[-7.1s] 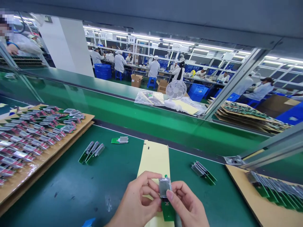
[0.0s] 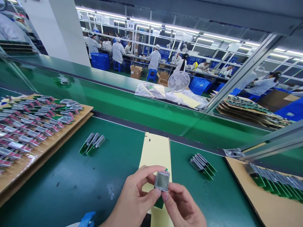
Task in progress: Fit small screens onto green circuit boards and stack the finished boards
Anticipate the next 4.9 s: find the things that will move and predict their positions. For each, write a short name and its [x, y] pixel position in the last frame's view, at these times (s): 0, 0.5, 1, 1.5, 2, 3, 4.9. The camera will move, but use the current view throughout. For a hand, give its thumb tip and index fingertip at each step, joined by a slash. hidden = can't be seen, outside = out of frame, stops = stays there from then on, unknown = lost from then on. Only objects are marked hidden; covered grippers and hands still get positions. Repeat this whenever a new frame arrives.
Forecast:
left hand: [164, 188]/[166, 171] [161, 184]/[162, 167] [162, 190]/[161, 173] [162, 193]/[159, 171] [165, 185]/[158, 171] [163, 181]/[155, 174] [166, 188]/[160, 170]

